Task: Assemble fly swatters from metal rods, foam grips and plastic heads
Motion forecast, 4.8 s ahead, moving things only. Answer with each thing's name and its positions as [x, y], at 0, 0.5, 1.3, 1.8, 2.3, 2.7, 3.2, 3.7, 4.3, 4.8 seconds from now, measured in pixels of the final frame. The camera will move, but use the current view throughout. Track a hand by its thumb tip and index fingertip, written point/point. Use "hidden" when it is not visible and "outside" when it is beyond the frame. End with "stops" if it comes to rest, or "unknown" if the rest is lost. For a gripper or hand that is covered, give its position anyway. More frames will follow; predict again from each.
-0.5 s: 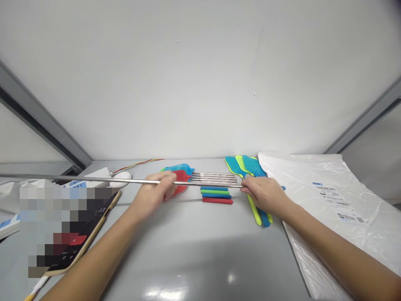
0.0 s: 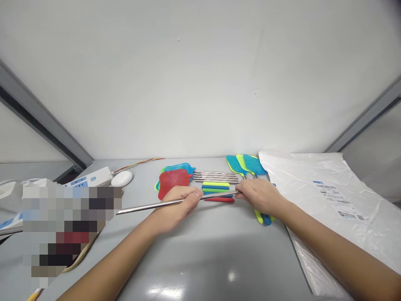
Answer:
blue fly swatter with metal rod: [141, 208] [138, 190] [148, 190] [154, 180] [172, 191] [177, 175] [203, 184] [222, 177] [229, 179] [240, 183]
left hand: [201, 191]/[188, 211] [187, 178]/[174, 199] [191, 178]/[182, 197] [171, 167]/[166, 186] [191, 176]/[181, 197] [160, 162]/[154, 183] [183, 172]/[179, 191] [160, 160]/[158, 180] [137, 162]/[158, 162] [166, 170]/[185, 176]
right hand: [237, 194]/[239, 194] [247, 184]/[254, 185] [241, 188]/[251, 191] [257, 172]/[264, 179] [249, 184]/[261, 186] [254, 178]/[265, 181] [245, 185]/[251, 186] [251, 179]/[259, 183] [250, 184]/[256, 186] [247, 186]/[254, 190]

